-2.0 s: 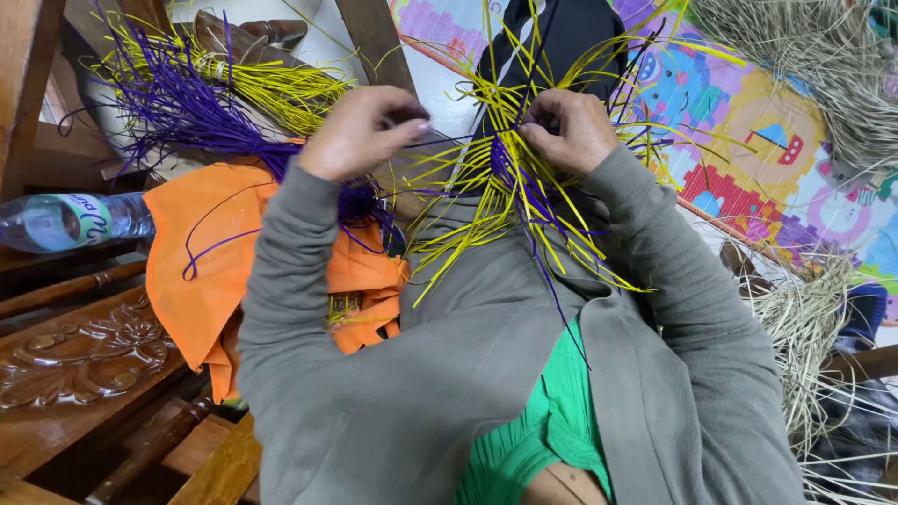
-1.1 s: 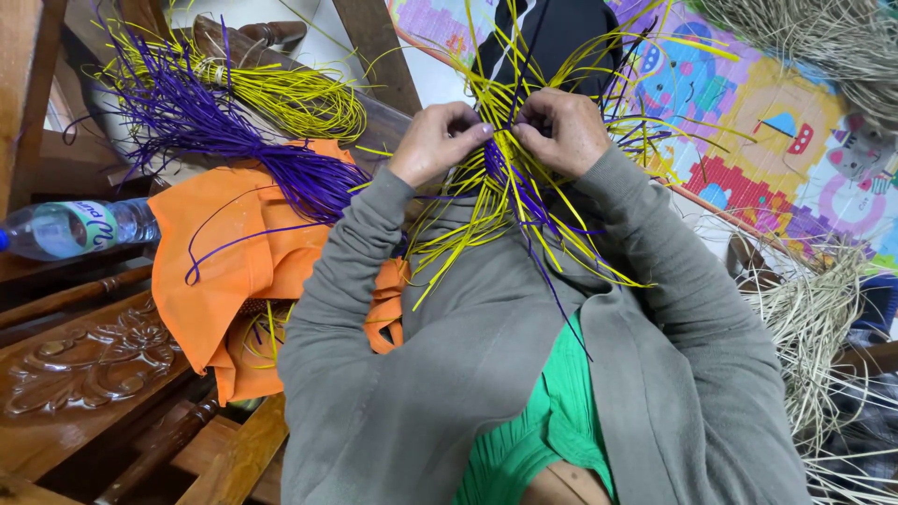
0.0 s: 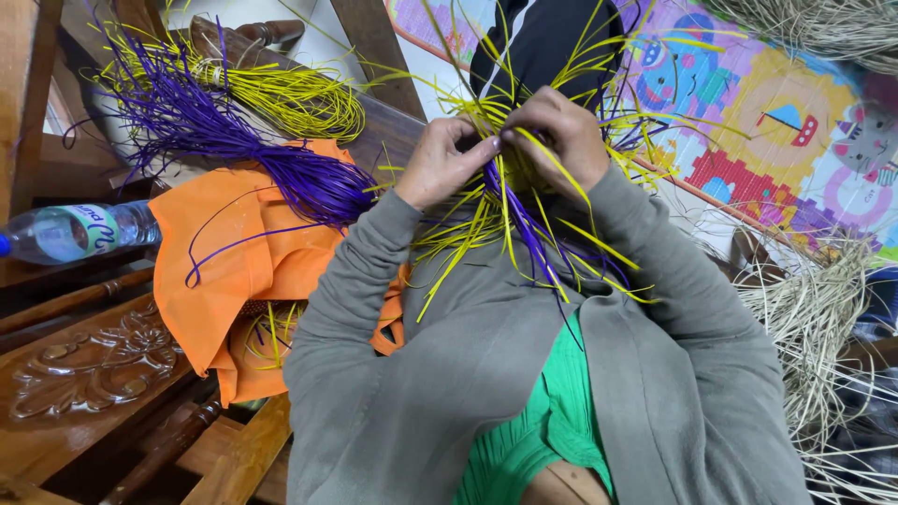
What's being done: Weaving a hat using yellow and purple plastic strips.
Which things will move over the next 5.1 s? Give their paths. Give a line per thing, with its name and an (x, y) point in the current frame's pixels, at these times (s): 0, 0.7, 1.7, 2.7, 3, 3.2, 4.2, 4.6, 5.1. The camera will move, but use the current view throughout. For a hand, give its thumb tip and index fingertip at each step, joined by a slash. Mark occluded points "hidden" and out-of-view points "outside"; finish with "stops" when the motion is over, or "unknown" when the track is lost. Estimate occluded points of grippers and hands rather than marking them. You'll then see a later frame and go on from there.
partly woven yellow and purple hat: (519, 163) (532, 155) (518, 152) (541, 146) (538, 141) (530, 140) (539, 148) (539, 145) (541, 141)
single purple plastic strip: hidden hidden hidden hidden hidden (588, 188) hidden hidden (542, 172)
right hand: (510, 138)/(512, 126) (507, 215)/(507, 208) (501, 179)/(500, 167) (527, 192)/(528, 189) (574, 193)/(576, 187) (631, 199)/(634, 194) (574, 201)/(576, 188) (518, 186)/(527, 183) (576, 187)/(575, 188)

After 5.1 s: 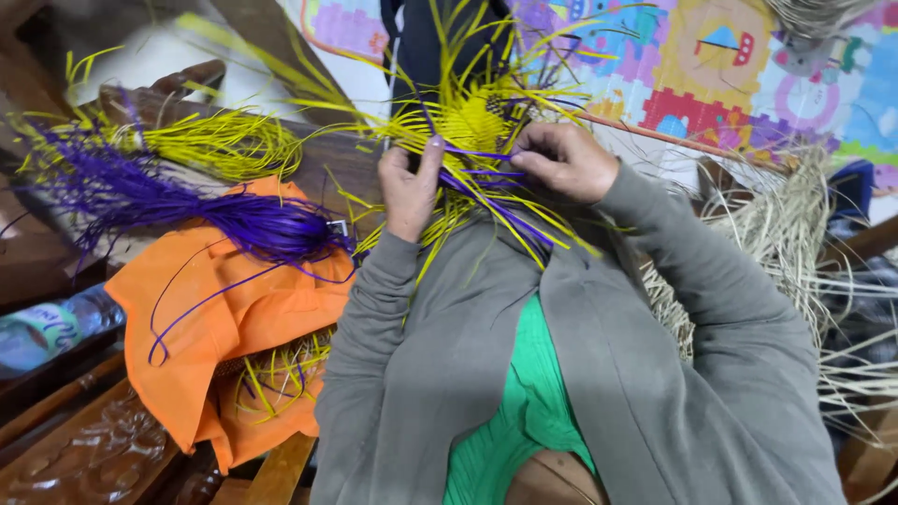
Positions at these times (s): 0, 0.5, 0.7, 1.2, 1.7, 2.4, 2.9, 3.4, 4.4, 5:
single purple plastic strip: (480, 154) (549, 144) (583, 149) (576, 151) (599, 153) (567, 184) (575, 193) hidden hidden hidden
left hand: (439, 141)/(440, 143) (433, 139)/(436, 142) (436, 142)/(438, 133) (436, 137)/(441, 135) (427, 135)/(430, 131) (429, 123)/(430, 118) (457, 130)/(444, 126) (461, 138)/(446, 127) (450, 136)/(444, 152) (445, 155)/(449, 153)
right hand: (517, 162)/(517, 162) (640, 147)/(643, 140) (654, 154)/(663, 149) (651, 159)/(654, 155) (668, 165)/(673, 157) (619, 230)/(620, 213) (633, 262)/(635, 253) (522, 153)/(516, 132) (468, 139)/(464, 127) (466, 140)/(457, 135)

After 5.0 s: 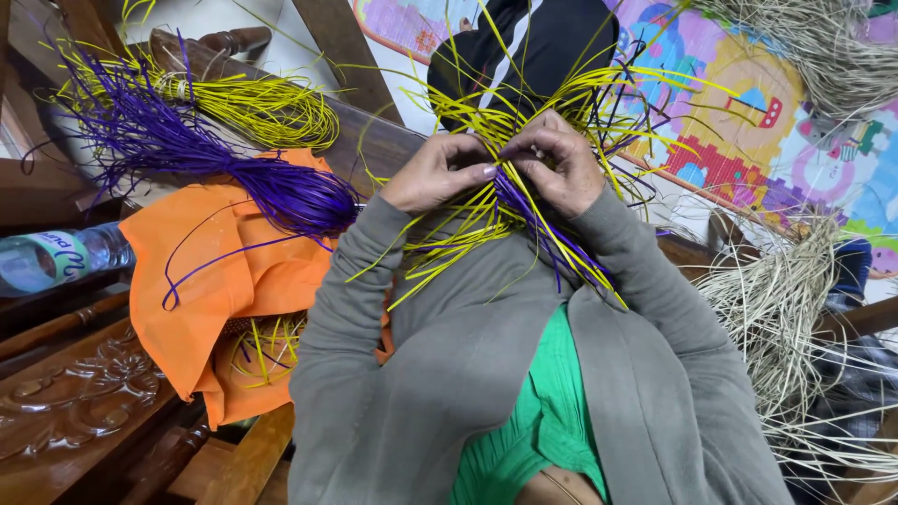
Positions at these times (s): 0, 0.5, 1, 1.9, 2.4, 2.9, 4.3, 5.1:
left hand: (493, 172)/(495, 170) (501, 149)/(497, 147) (496, 151)/(492, 150) (497, 156)/(499, 153) (501, 161)/(494, 160) (500, 158)/(500, 152) (498, 155)/(481, 166) (496, 149)/(488, 162)
right hand: (516, 161)/(509, 154) (511, 159)/(523, 141) (518, 169)/(521, 156) (520, 178)/(528, 172) (519, 137)/(504, 140) (514, 140)/(496, 138) (519, 171)/(518, 159) (528, 177)/(512, 162)

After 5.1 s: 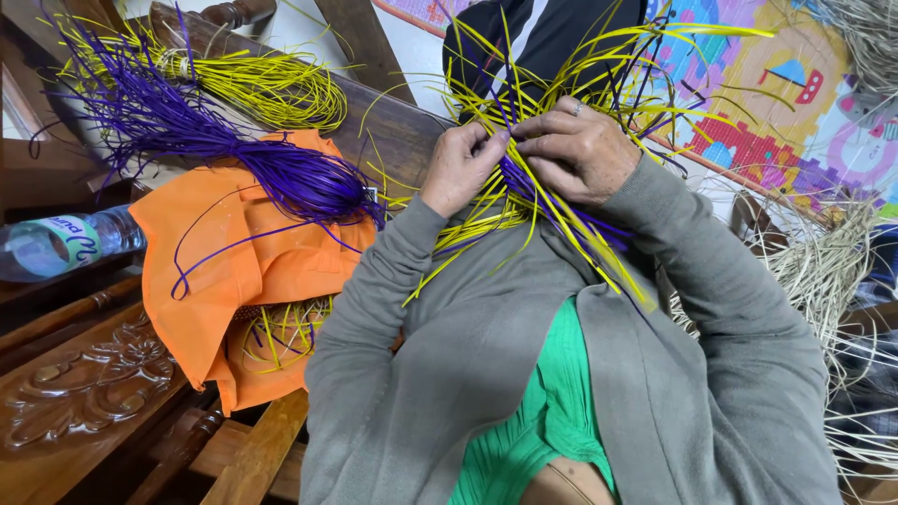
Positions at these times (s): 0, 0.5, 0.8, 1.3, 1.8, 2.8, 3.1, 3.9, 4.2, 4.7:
left hand: (503, 134)/(495, 148) (496, 147)/(495, 152) (498, 149)/(492, 145) (497, 142)/(499, 143) (498, 143)/(493, 144) (498, 152)/(491, 147) (514, 136)/(500, 146) (499, 156)/(492, 149) (503, 142)/(504, 149) (509, 152)/(504, 150)
right hand: (536, 164)/(519, 148) (519, 158)/(514, 141) (511, 145)/(506, 127) (524, 161)/(510, 148) (509, 145)/(510, 122) (509, 142)/(510, 127) (506, 194)/(529, 173) (507, 201)/(523, 157) (514, 203)/(522, 165) (528, 149)/(533, 135)

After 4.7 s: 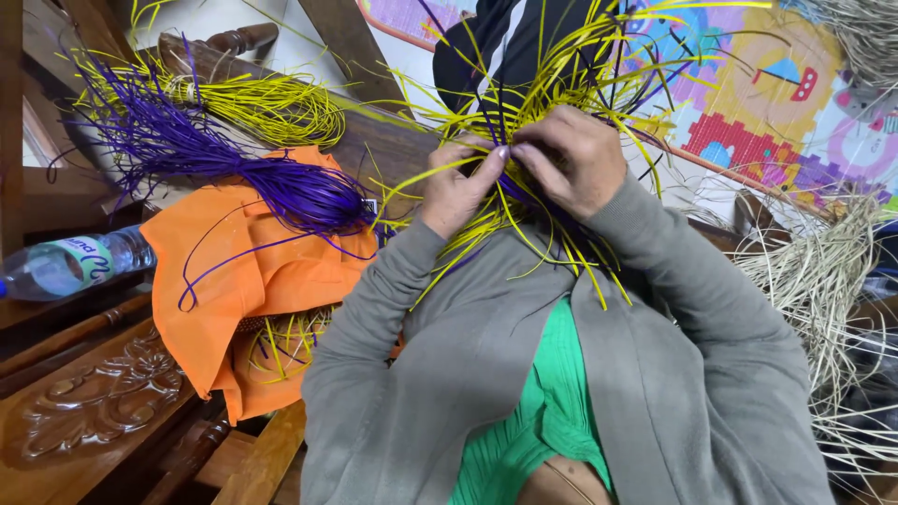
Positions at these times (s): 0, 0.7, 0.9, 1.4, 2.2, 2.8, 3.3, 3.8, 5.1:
left hand: (503, 153)/(498, 151) (507, 160)/(506, 150) (507, 153)/(504, 153) (456, 155)/(446, 151) (496, 164)/(501, 157) (492, 146)/(498, 145) (495, 158)/(499, 154) (492, 154)/(499, 153) (502, 161)/(505, 159)
right hand: (521, 150)/(525, 136) (526, 161)/(526, 142) (541, 144)/(543, 133) (447, 234)/(436, 214) (482, 204)/(481, 173) (521, 159)/(522, 139) (501, 148)/(501, 136) (510, 203)/(502, 182) (526, 190)/(531, 181)

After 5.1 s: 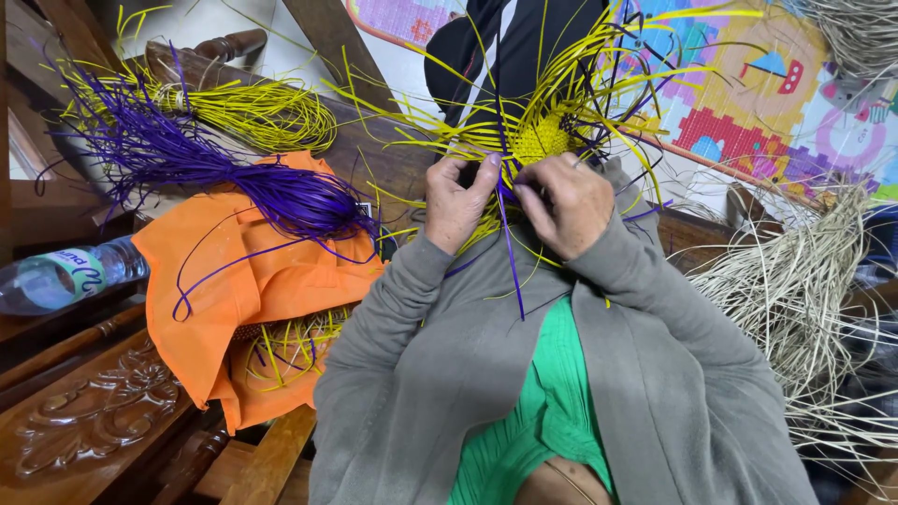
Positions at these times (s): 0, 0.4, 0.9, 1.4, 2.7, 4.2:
partly woven yellow and purple hat: (539, 140) (542, 147) (544, 142) (545, 146) (541, 159) (543, 164)
left hand: (497, 160)/(499, 159) (498, 167)/(503, 171) (504, 166)/(509, 163) (507, 167)/(510, 162) (509, 177)/(504, 172) (506, 177)/(505, 169)
right hand: (521, 190)/(526, 181) (515, 202)/(505, 188) (542, 185)/(541, 156) (523, 195)/(517, 179) (519, 159)/(518, 145) (518, 152)/(519, 138)

